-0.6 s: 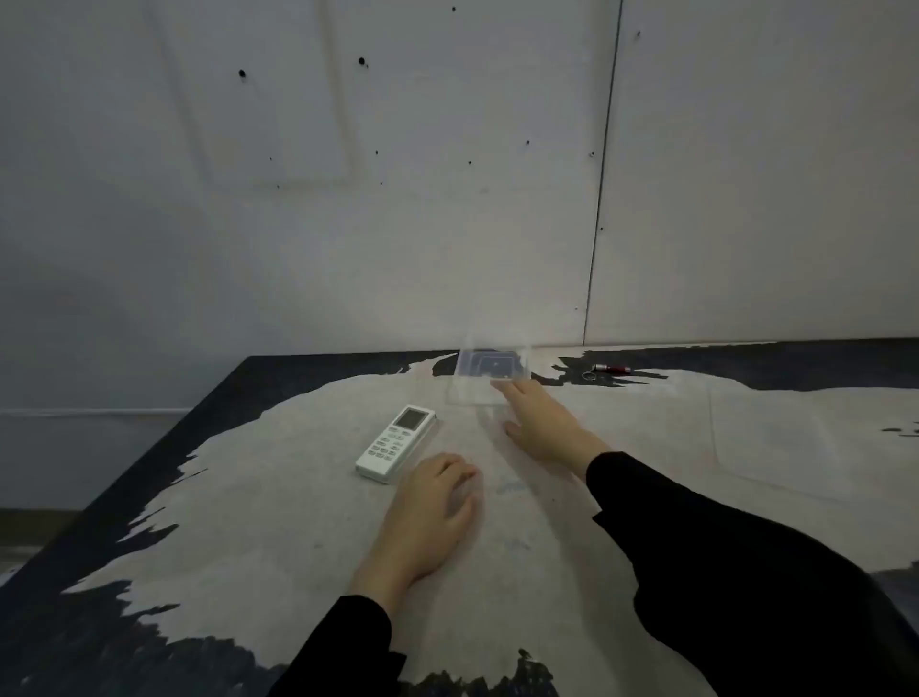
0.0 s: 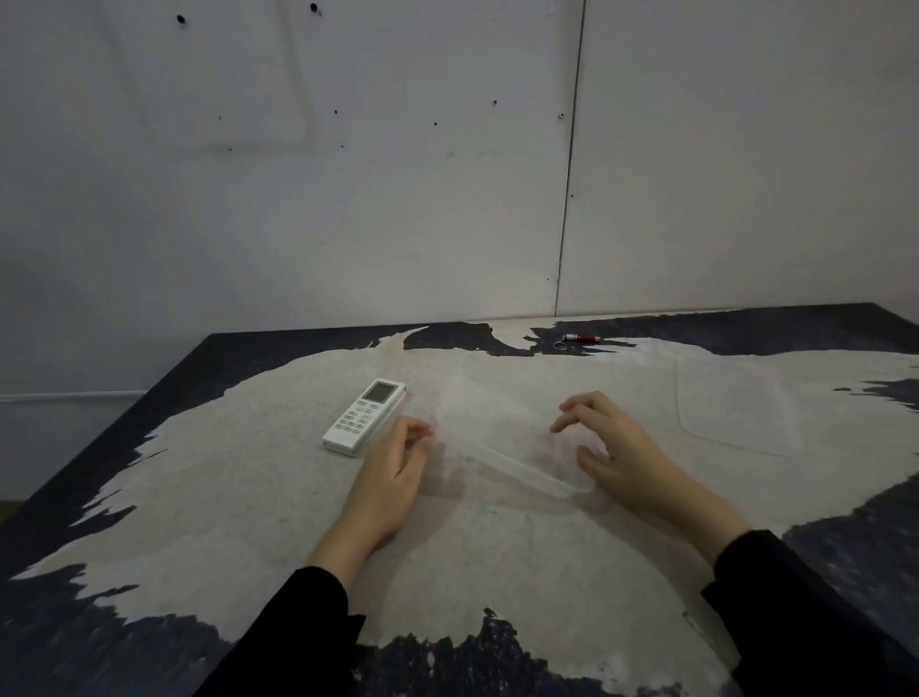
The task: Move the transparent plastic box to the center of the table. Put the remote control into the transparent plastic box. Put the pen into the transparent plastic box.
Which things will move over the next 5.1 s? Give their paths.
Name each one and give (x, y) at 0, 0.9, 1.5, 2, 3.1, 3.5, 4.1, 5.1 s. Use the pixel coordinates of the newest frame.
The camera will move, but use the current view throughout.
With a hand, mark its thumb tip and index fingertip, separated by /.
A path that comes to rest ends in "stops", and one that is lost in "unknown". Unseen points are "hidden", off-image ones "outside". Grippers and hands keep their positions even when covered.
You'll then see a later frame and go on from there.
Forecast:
transparent plastic box: (505, 438) (529, 459) (522, 466) stops
white remote control: (365, 415) (368, 416) (500, 406) (505, 439) stops
red pen: (577, 339) (577, 339) (577, 339) (577, 339) (580, 345) (533, 424) (537, 467) (541, 494)
transparent plastic lid: (735, 405) (735, 405) (735, 405) (735, 405) (735, 405) (735, 405) (735, 405) (690, 399)
left hand: (429, 439)/(436, 440) (381, 433)/(361, 407) (483, 440)/(474, 393) (479, 450)/(482, 414) (452, 437)/(458, 406) (510, 455)/(504, 430) (495, 471)/(499, 471) (462, 441)/(460, 415)
right hand: (583, 451)/(553, 438) (584, 421)/(579, 400) (580, 420)/(578, 401) (581, 421)/(575, 398) (595, 352)/(584, 348) (545, 423)/(526, 420) (559, 470)/(545, 462) (688, 393)/(685, 394)

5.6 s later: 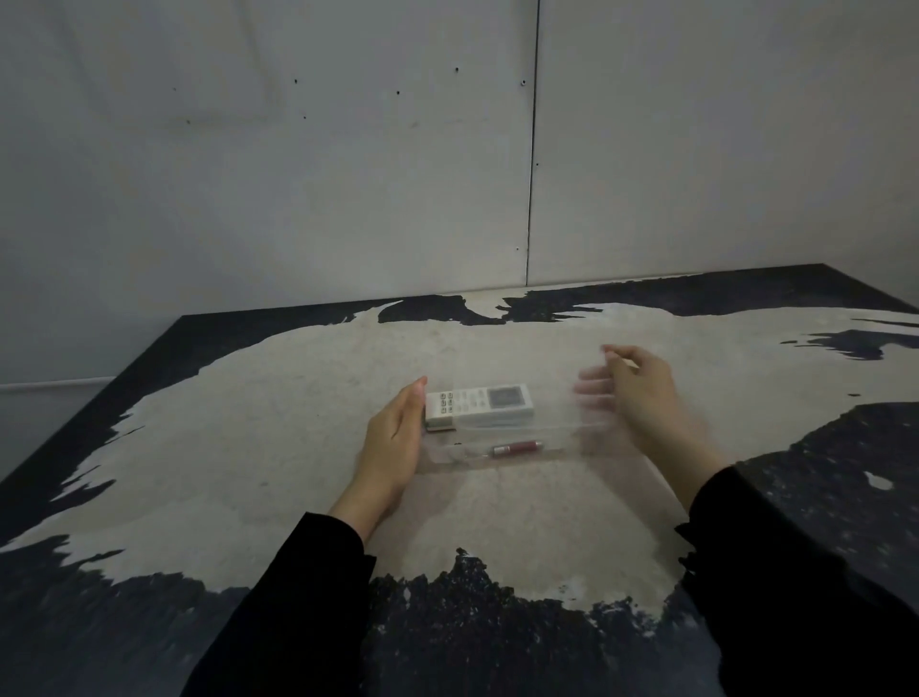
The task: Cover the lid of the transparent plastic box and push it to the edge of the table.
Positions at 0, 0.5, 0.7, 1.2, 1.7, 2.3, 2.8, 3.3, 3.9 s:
transparent plastic box: (497, 428) (497, 428) (497, 428) (497, 428) (497, 428) (484, 420) (542, 372) (692, 300) (746, 280)
white remote control: (478, 405) (478, 405) (478, 405) (478, 405) (478, 405) (472, 403) (532, 358) (684, 292) (739, 268)
transparent plastic lid: (528, 398) (493, 403) (491, 404) (491, 402) (488, 402) (486, 399) (548, 354) (701, 284) (754, 264)
left hand: (420, 386)/(431, 376) (418, 401)/(416, 367) (422, 402)/(416, 370) (472, 398)/(453, 362) (484, 405)/(459, 364) (474, 398)/(465, 418) (538, 394)/(526, 387) (700, 321)/(674, 317) (744, 310)/(726, 275)
right hand: (614, 354)/(599, 350) (547, 372)/(552, 363) (526, 371)/(529, 351) (514, 389)/(513, 363) (493, 389)/(502, 362) (495, 416)/(507, 415) (599, 408)/(588, 393) (704, 309)/(719, 304) (745, 286)/(774, 271)

